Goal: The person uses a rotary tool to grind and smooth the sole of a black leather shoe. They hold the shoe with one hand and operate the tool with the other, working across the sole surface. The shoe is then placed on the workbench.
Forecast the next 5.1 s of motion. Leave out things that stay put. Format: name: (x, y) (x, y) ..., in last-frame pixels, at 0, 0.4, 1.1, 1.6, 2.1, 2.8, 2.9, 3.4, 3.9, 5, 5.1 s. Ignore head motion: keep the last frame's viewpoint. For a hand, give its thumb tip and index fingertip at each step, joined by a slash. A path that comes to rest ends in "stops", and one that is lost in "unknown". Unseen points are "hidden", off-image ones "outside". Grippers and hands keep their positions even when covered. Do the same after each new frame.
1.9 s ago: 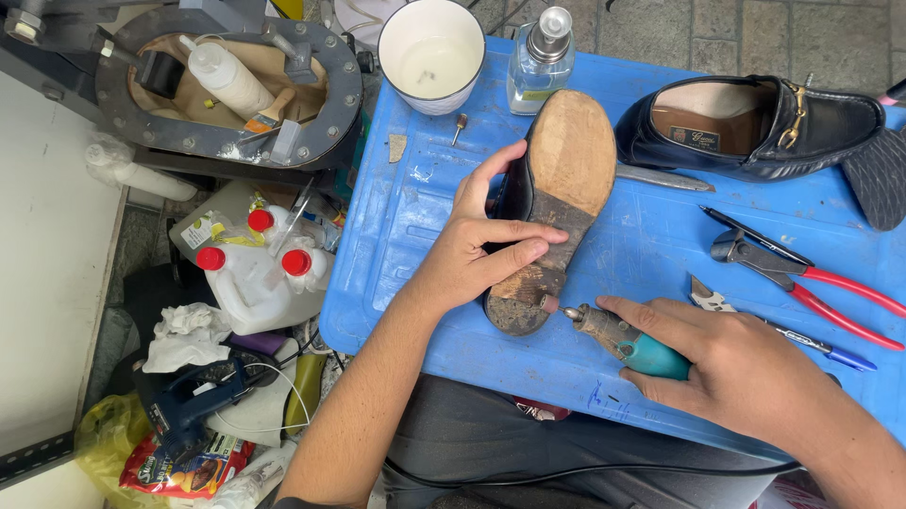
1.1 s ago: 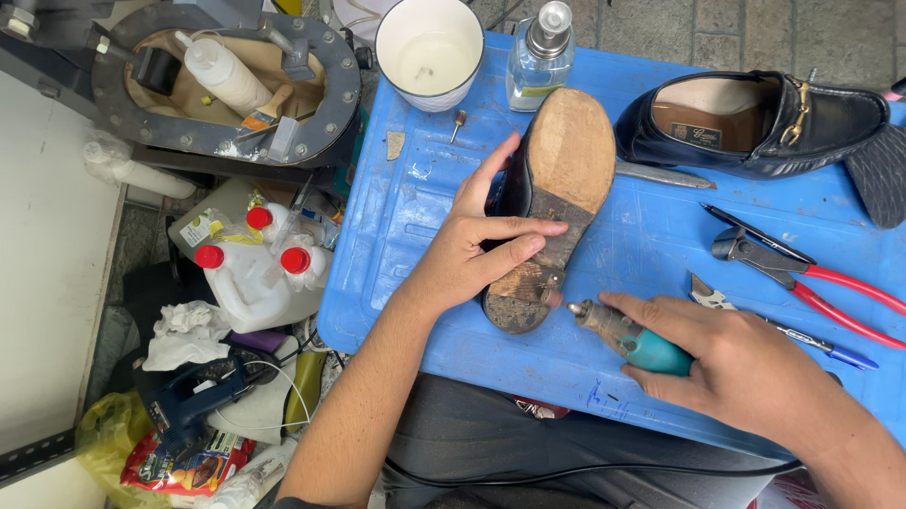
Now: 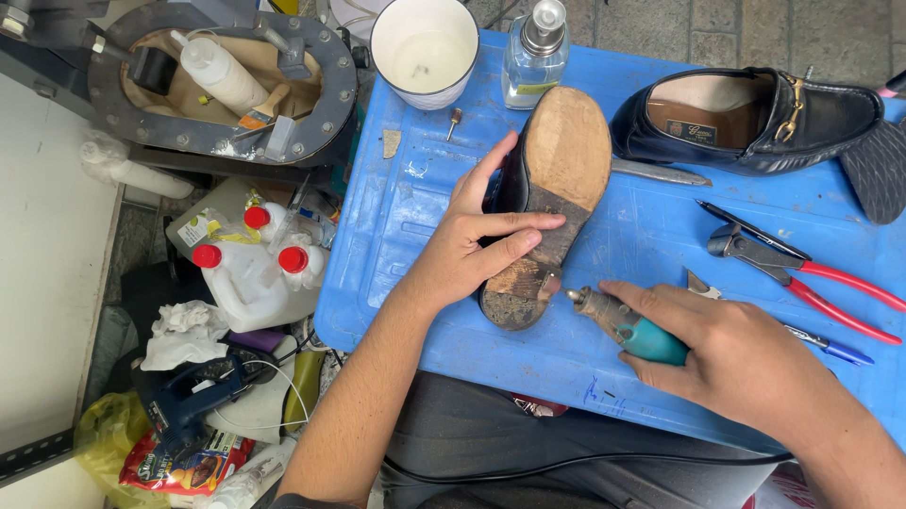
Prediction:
teal Makita rotary tool: (650, 338) (665, 328) (653, 339) (662, 333) (657, 329) (653, 330) (654, 331) (673, 327) (661, 336) stops
right hand: (632, 369)/(606, 287) (641, 357)/(622, 274) (628, 370)/(608, 292) (629, 363)/(606, 281) (633, 358)/(617, 275) (629, 360)/(619, 281) (628, 360)/(614, 279) (648, 359)/(631, 275) (633, 363)/(609, 282) (647, 367)/(626, 289) (632, 367)/(607, 286)

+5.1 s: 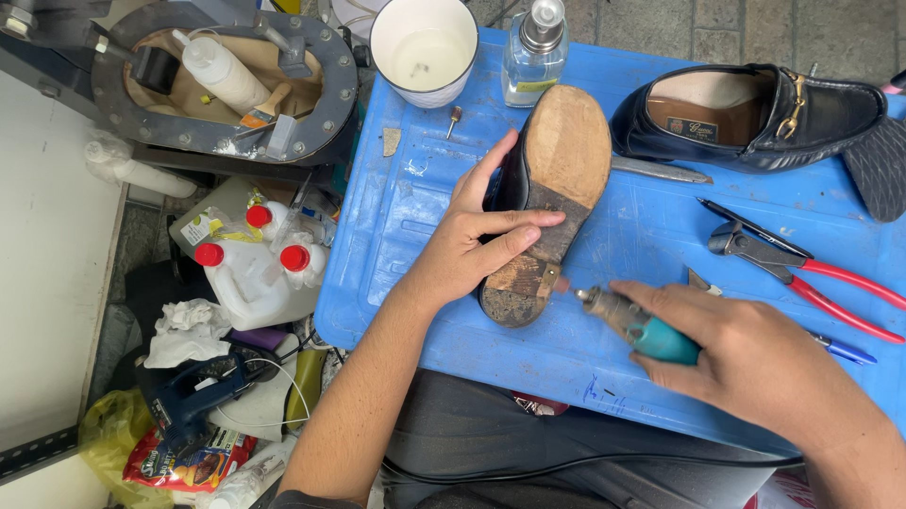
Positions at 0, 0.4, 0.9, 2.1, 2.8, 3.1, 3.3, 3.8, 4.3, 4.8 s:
teal Makita rotary tool: (660, 338) (654, 337) (647, 343) (639, 335) (642, 329) (643, 322) stops
right hand: (632, 366)/(607, 285) (635, 368)/(616, 288) (636, 376)/(610, 291) (616, 365)/(599, 286) (628, 361)/(598, 283) (628, 351)/(603, 271) (625, 347)/(608, 262) (622, 347)/(606, 267) stops

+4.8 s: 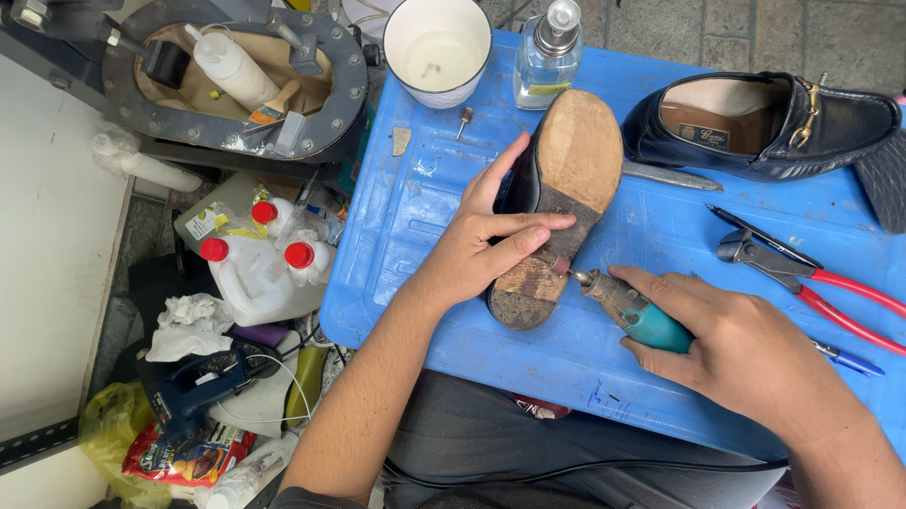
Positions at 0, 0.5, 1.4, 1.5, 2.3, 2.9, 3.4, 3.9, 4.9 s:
black leather shoe with worn tan sole: (558, 205) (557, 205) (559, 206) (560, 206) (556, 205) (568, 218) (559, 222) (540, 222) (478, 139)
teal Makita rotary tool: (654, 325) (649, 326) (655, 338) (651, 334) (656, 337) (756, 341) (773, 350) (761, 344) (699, 360)
left hand: (547, 238)/(564, 221) (547, 238)/(564, 221) (548, 240)/(565, 219) (549, 239)/(566, 221) (547, 237)/(566, 214) (528, 242)/(590, 235) (570, 241)/(609, 233) (533, 284)/(608, 227) (504, 168)/(391, 53)
right hand: (634, 354)/(620, 275) (626, 351)/(612, 267) (625, 368)/(607, 283) (633, 365)/(619, 282) (630, 364)/(614, 282) (786, 328)/(703, 256) (811, 335)/(724, 254) (786, 320)/(719, 246) (712, 339)/(649, 268)

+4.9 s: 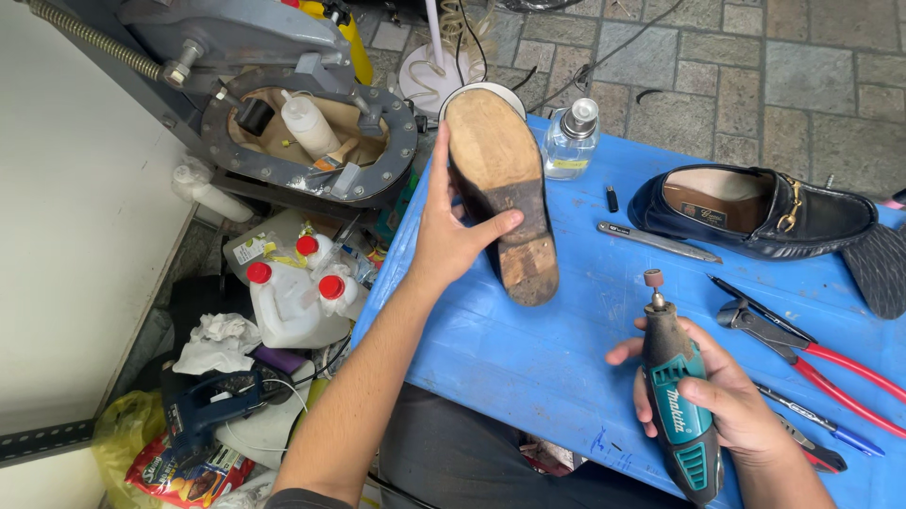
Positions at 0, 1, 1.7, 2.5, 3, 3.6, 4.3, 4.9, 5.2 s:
teal Makita rotary tool: (678, 400) (646, 300) (652, 302) (647, 306) (642, 313) (638, 329) (636, 329) (627, 337) (628, 331)
left hand: (520, 220)/(439, 123) (528, 220)/(513, 179) (537, 242)/(514, 177) stops
right hand: (688, 379)/(639, 318) (622, 329)/(601, 262) (630, 331)/(608, 258) (622, 334)/(604, 262) (622, 342)/(603, 270) (615, 357)/(597, 288) (610, 355)/(597, 283) (605, 361)/(587, 291) (605, 353)/(593, 283)

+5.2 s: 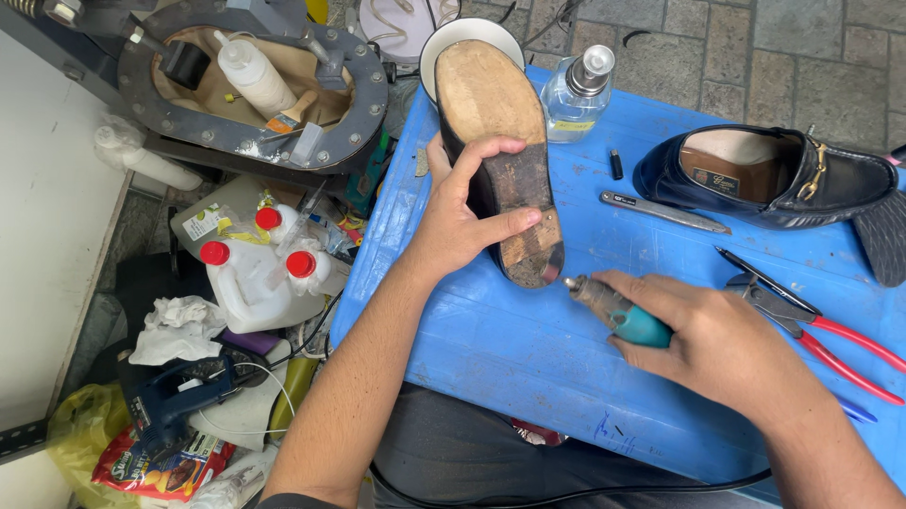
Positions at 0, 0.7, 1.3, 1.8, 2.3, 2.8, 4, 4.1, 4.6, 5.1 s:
teal Makita rotary tool: (641, 325) (640, 311) (642, 311) (636, 314) (628, 319) (648, 325) (628, 340) (632, 331) (629, 336) (625, 344)
right hand: (616, 349)/(602, 273) (613, 333)/(603, 254) (615, 337)/(605, 255) (609, 338)/(597, 261) (604, 343)/(595, 266) (613, 346)/(619, 269) (599, 358)/(591, 285) (601, 349)/(601, 272) (601, 354)/(596, 276) (595, 362)/(593, 284)

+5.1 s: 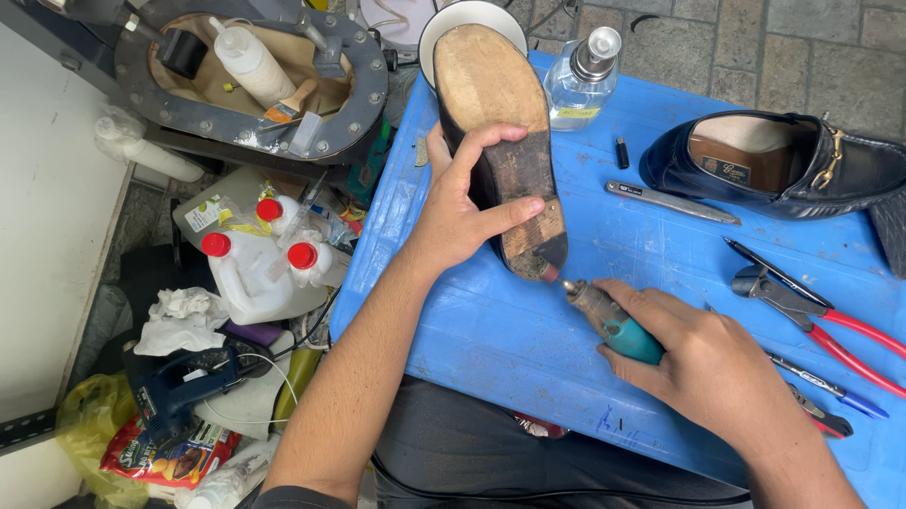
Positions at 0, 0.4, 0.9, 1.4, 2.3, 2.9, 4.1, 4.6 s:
black leather shoe with worn tan sole: (503, 153) (506, 152) (506, 152) (501, 152) (494, 169) (465, 224) (457, 231) (458, 230)
teal Makita rotary tool: (631, 339) (627, 335) (627, 329) (621, 320) (680, 330) (704, 343) (659, 364) (655, 362)
left hand: (542, 210)/(518, 135) (544, 209)/(520, 135) (544, 209)/(520, 135) (540, 208)/(516, 136) (538, 217)/(503, 145) (516, 259)/(417, 198) (540, 325)/(550, 225) (540, 323)/(550, 223)
right hand: (600, 358)/(599, 278) (600, 351)/(594, 271) (600, 345)/(599, 267) (590, 339)/(595, 260) (638, 346)/(666, 266) (669, 369)/(674, 285) (628, 382)/(624, 310) (624, 384)/(621, 307)

